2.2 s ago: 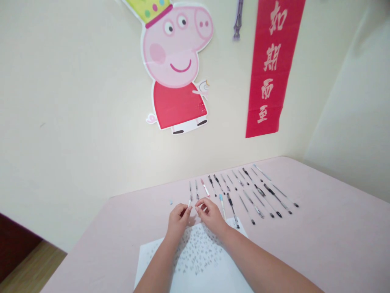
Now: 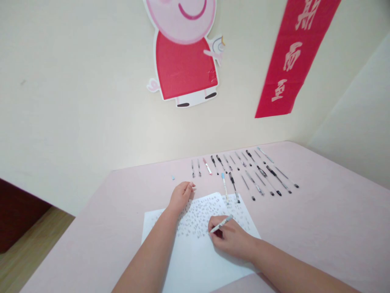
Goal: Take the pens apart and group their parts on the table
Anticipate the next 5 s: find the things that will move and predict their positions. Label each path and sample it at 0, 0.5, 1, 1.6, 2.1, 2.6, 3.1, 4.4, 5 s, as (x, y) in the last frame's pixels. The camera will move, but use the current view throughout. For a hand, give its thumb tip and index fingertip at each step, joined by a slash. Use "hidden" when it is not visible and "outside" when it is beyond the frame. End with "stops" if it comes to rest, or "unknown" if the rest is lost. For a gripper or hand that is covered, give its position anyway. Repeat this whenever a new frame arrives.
white patterned pen: (221, 224) (222, 223) (222, 222) (222, 222) (225, 217) (225, 219) (226, 225) (221, 201) (222, 204)
small light blue cap: (174, 178) (174, 178) (174, 178) (174, 178) (174, 178) (174, 178) hidden (204, 190) hidden
left hand: (191, 183)/(195, 188) (192, 183)/(195, 188) (192, 183)/(195, 188) (192, 183)/(195, 188) (192, 184)/(195, 188) (192, 185)/(195, 187) (178, 184)/(175, 176) (203, 193)/(202, 189) (202, 196)/(207, 194)
right hand: (217, 234)/(211, 237) (217, 235)/(212, 240) (218, 235)/(213, 238) (219, 236)/(213, 239) (218, 232)/(216, 234) (214, 224)/(208, 224) (214, 224)/(206, 217) (222, 202)/(213, 198) (221, 204)/(210, 199)

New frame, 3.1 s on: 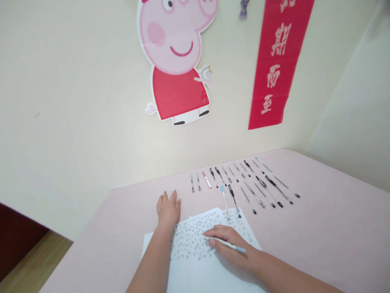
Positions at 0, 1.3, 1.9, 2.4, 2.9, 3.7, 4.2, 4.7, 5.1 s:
white patterned pen: (227, 244) (221, 218) (222, 221) (223, 222) (209, 214) (217, 205) stops
left hand: (178, 200)/(175, 192) (202, 210)/(201, 205) (202, 212)/(207, 210) (204, 213)/(210, 214) (197, 206)/(202, 202) (203, 209)/(205, 208) stops
right hand: (215, 244)/(207, 236) (221, 218)/(213, 215) (220, 221)/(210, 216) (222, 220)/(210, 218) (221, 227)/(209, 222) (223, 225)/(213, 220) (220, 231)/(209, 229) (219, 242)/(208, 246) (217, 243)/(208, 247)

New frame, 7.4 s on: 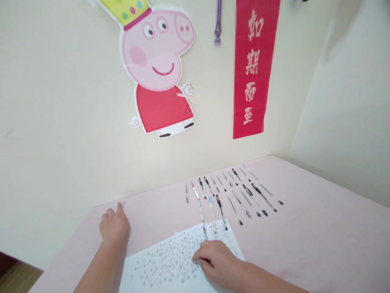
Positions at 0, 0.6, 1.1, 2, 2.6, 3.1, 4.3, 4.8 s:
white patterned pen: (202, 220) (202, 220) (202, 220) (202, 220) (202, 220) (202, 220) (147, 202) (145, 203)
clear gray pen: (122, 206) (118, 214) stops
clear gray pen: (186, 193) (186, 190) (138, 204) (126, 212) stops
pink and white pen: (195, 190) (195, 190) (195, 190) (195, 191) (169, 196) (136, 205) (136, 209) (136, 209)
left hand: (122, 213)/(119, 203) (186, 197)/(186, 196) (133, 213)/(136, 213) (190, 196)/(191, 191) (167, 203)/(171, 200) (134, 211)/(137, 209) (145, 210)/(146, 211) (150, 203)/(148, 201)

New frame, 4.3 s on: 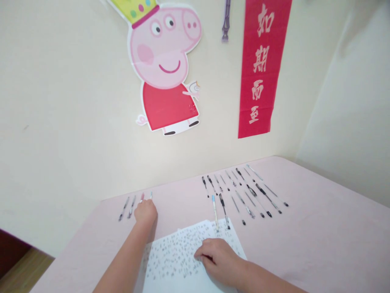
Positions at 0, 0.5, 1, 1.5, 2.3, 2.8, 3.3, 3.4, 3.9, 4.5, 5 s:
black-capped gel pen: (205, 186) (205, 186) (205, 184) (187, 189) (155, 195) (156, 199) stops
white pen with blue cap: (215, 212) (215, 212) (215, 212) (215, 212) (215, 212) (215, 206) (150, 218) (129, 228) (112, 243) (106, 254) (106, 254)
left hand: (149, 206)/(150, 207) (153, 199)/(152, 198) (206, 190)/(202, 191) (187, 198)/(185, 200) (161, 199)/(155, 201) (218, 212)/(213, 214) (149, 225)/(149, 231) (128, 236)/(129, 243) (110, 245)/(109, 253) (171, 215)/(174, 219) (229, 211)/(224, 212)

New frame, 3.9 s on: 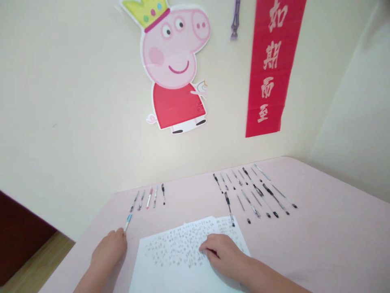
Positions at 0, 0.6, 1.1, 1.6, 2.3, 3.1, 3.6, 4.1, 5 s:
black-capped gel pen: (229, 208) (229, 208) (229, 208) (203, 200) (134, 228) (138, 228) stops
gray pen with black end: (243, 208) (243, 208) (243, 208) (243, 208) (243, 208) (243, 208) (244, 208) (235, 194) (144, 226)
left hand: (123, 232)/(122, 239) (178, 209)/(181, 212) (234, 209)/(229, 210) (201, 206)/(200, 210) (133, 233)/(133, 239) (156, 218)/(153, 219) (249, 212)/(240, 212) (234, 202)/(230, 202) (143, 232)/(142, 238)
right hand: (208, 250)/(199, 254) (207, 251)/(198, 254) (212, 253)/(204, 255) (209, 250)/(199, 254) (208, 249)/(199, 254) (208, 250)/(198, 254) (201, 244)/(196, 242) (205, 251)/(200, 254) (208, 249)/(200, 254)

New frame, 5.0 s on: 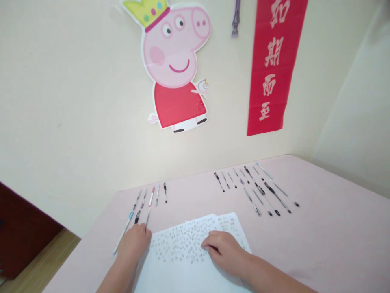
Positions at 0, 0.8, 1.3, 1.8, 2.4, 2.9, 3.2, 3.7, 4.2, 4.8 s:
clear gray pen: (252, 203) (253, 201) (244, 195) (207, 190) (173, 185) stops
black-capped gel pen: (219, 181) (219, 181) (219, 181) (219, 181) (219, 181) (219, 181) (219, 179) (208, 181) (159, 221) (156, 219)
left hand: (146, 229)/(144, 235) (256, 208)/(248, 209) (249, 207)/(244, 207) unknown

